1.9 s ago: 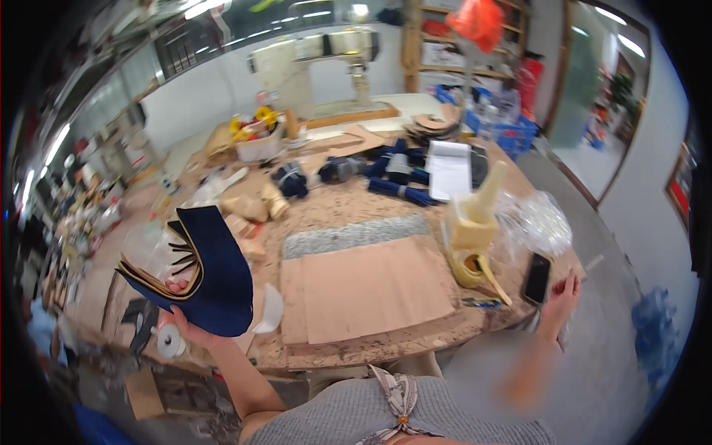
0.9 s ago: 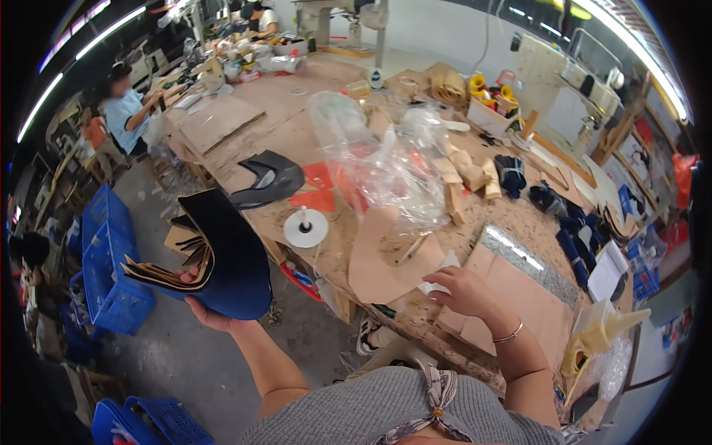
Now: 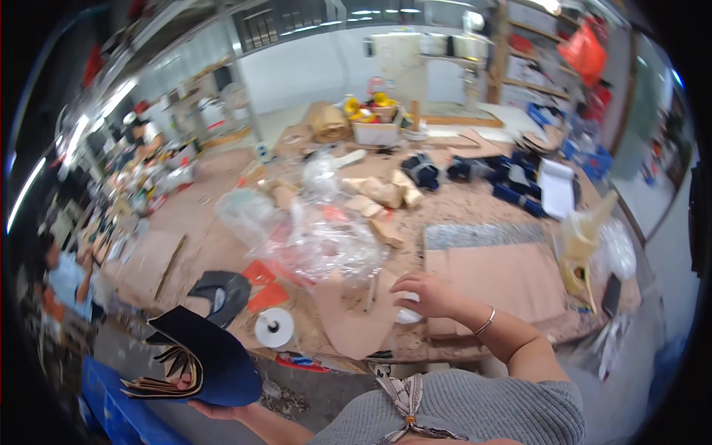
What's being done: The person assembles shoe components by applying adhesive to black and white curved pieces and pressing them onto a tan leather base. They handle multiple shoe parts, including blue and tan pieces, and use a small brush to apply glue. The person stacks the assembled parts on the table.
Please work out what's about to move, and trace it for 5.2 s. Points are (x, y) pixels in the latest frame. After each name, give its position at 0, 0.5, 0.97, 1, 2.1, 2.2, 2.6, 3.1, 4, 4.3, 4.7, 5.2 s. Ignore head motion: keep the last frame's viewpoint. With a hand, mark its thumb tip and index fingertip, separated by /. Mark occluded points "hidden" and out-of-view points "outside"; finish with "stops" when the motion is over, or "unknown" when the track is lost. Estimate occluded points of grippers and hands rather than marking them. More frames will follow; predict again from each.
stack of navy shoe uppers: (217, 365) (427, 308) (464, 289) (466, 284) (488, 282) (490, 286) (490, 283) (488, 283) (467, 274) (460, 276) (444, 272) (444, 272)
bunch of pale rubber bands: hidden hidden hidden hidden (263, 159) (265, 157) (264, 157) (270, 155) (338, 167) (418, 192) (532, 278) (598, 288)
left hand: (191, 400)/(176, 378) (409, 299)/(413, 279) (453, 263)/(440, 253) (448, 258)/(432, 250) (267, 167)/(262, 163) (268, 166)/(263, 161) (262, 158)/(262, 158) (264, 147)/(262, 145) (333, 156)/(338, 154) (417, 178)/(419, 178) (527, 273)/(530, 260) (558, 317)/(558, 301)
right hand: (396, 305)/(391, 294) (501, 283)/(462, 276) (497, 265)/(489, 258) (497, 262)/(491, 254) (517, 261)/(515, 267) (519, 264)/(516, 270) (519, 260)/(515, 267) (518, 259)/(515, 267) (501, 254)/(504, 255) (497, 250)/(493, 250) (530, 297)/(542, 268) (589, 294)/(583, 293)

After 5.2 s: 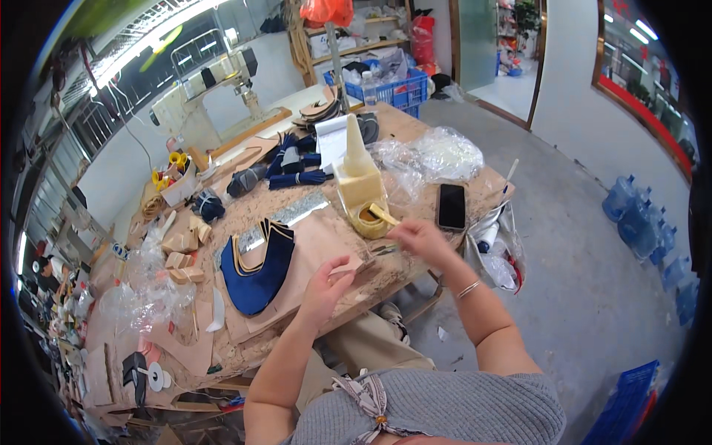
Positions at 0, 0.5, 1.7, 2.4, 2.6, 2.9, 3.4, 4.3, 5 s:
stack of navy shoe uppers: (256, 278) (256, 278) (273, 267) (283, 273) (268, 269) (272, 267) (259, 257) (235, 257) (257, 253)
bunch of pale rubber bands: (406, 222) (485, 196) stops
single pale rubber band: hidden hidden hidden hidden hidden hidden (239, 234) (224, 248) (263, 240)
left hand: (348, 277)/(347, 259) (258, 306)/(256, 296) (292, 269)/(265, 250) (291, 257)/(277, 246) (262, 252)/(258, 236) (264, 247)/(259, 233) (250, 230)/(256, 231) (221, 237)/(239, 240) (253, 258)/(251, 251)
right hand: (397, 230)/(393, 230) (477, 182)/(482, 185) (502, 157)/(503, 156) (340, 223)/(337, 221) (287, 239)/(283, 237) (270, 230)/(264, 224) (308, 223)/(289, 211) (255, 282)/(237, 262) (278, 249)/(277, 231)

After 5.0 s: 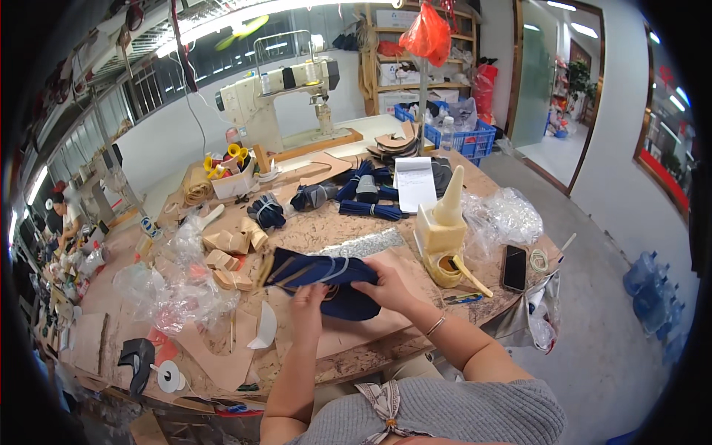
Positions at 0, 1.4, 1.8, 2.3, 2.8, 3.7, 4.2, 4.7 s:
stack of navy shoe uppers: (332, 280) (367, 99) (353, 156) stops
single pale rubber band: (337, 268) (371, 76) hidden hidden hidden hidden hidden hidden
white notepad: (415, 184) (415, 184) (408, 183) (401, 167) (400, 186) stops
stack of grey shoe uppers: hidden hidden hidden hidden hidden (440, 184) (452, 115) (347, 256)
banded bundle of dark shoe uppers: (442, 176) (442, 176) (442, 176) (442, 176) (434, 172) (424, 157) (414, 164) (414, 164)
left hand: (323, 284)/(320, 276) (373, 302)/(377, 296) (375, 303)/(378, 296) (374, 302)/(377, 296) (376, 302)/(378, 296) (374, 301)/(376, 296) (376, 300)/(377, 297) (333, 270)/(333, 262)
right hand: (354, 281)/(355, 262) (370, 106)/(382, 99) (418, 171)/(429, 167) (430, 163)/(430, 175) (432, 162)/(435, 170) (439, 185)/(440, 199) (439, 126)/(455, 130) (371, 259)/(371, 253)

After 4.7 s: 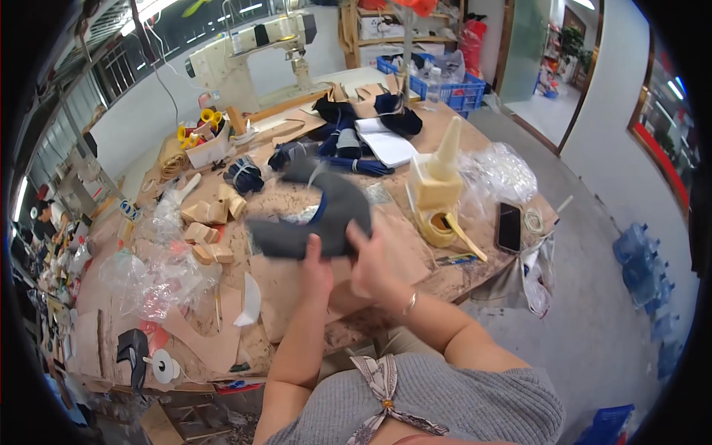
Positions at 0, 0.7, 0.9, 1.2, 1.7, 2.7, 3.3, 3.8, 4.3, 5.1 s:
stack of grey shoe uppers: (332, 217) (317, 275) (293, 274) (307, 268) (320, 267) (286, 168) (322, 221) stops
single tan U-shaped leather piece: (209, 346) (209, 346) (209, 346) (209, 346) (209, 346) (209, 346) (219, 344) (79, 294) (151, 261) hidden
left hand: (317, 234)/(317, 224) (300, 277)/(268, 257) (343, 277)/(301, 245) (353, 281)/(319, 244) (355, 296)/(335, 254) (303, 207)/(280, 173) (196, 344)/(185, 342) (59, 298)/(58, 291) (128, 263)/(127, 266) (270, 224)/(265, 213)
right hand: (357, 220)/(357, 213) (354, 243)/(351, 234) (341, 238)/(337, 231) (336, 232)/(335, 229) (347, 168)/(347, 164) (379, 252)/(381, 244) (375, 267)/(372, 259) (378, 284)/(374, 278) (383, 283)/(378, 277) (374, 287)/(371, 280)

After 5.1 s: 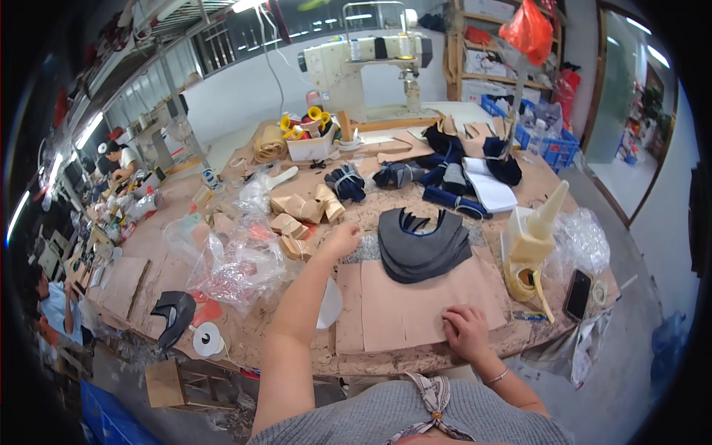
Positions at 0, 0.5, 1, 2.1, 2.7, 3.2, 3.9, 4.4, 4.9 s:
stack of tan leather linings: (297, 208) (286, 209) (316, 170) (453, 254) (415, 269) (408, 287) (401, 296) (416, 312) (415, 312)
left hand: (359, 239)/(356, 226) (304, 199)/(285, 204) (320, 185)/(328, 178) (437, 288)/(442, 282) (373, 246)/(381, 239) (392, 277)/(388, 259) (424, 299)/(417, 277) (402, 296)/(402, 284) (412, 312)/(411, 298)
right hand: (448, 324)/(448, 317) (446, 327)/(446, 319) (437, 317)/(439, 309) (447, 217)/(459, 205) (404, 275)/(409, 245) (422, 280)/(427, 236) (428, 287)/(422, 288) (421, 297)/(418, 297) (421, 307)/(417, 309)

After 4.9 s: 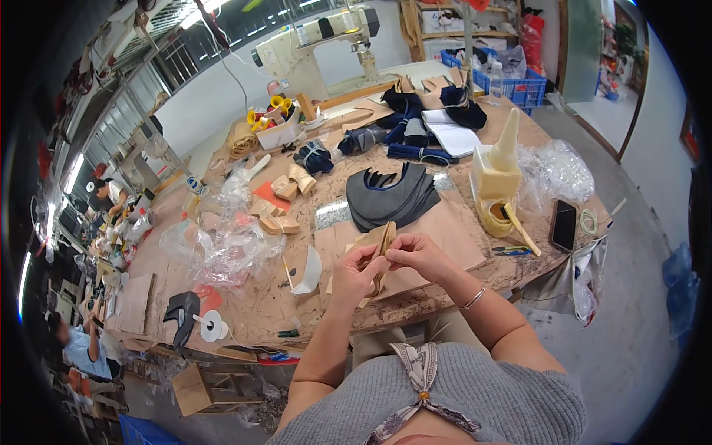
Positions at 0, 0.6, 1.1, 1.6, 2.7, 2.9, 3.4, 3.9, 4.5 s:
stack of tan leather linings: (376, 254) (367, 256) (363, 220) (452, 203) (235, 238) (270, 290) stops
white curved toe pieces: (309, 273) (309, 273) (309, 273) (309, 273) (311, 257) (311, 240) (323, 224) stops
left hand: (383, 258)/(381, 246) (383, 259)/(385, 248) (281, 193)/(285, 190) (250, 152)/(253, 153) (226, 264)/(231, 253) (274, 309)/(273, 301) (313, 309)/(312, 301) (362, 302)/(362, 295) (386, 259)/(386, 251)
right hand: (389, 252)/(388, 256) (389, 254)/(391, 259) (448, 189)/(448, 187) (433, 155)/(429, 149) (311, 284)/(314, 276) (316, 235)/(321, 238) (443, 237)/(440, 231) (554, 221)/(576, 221) (558, 222)/(571, 208)

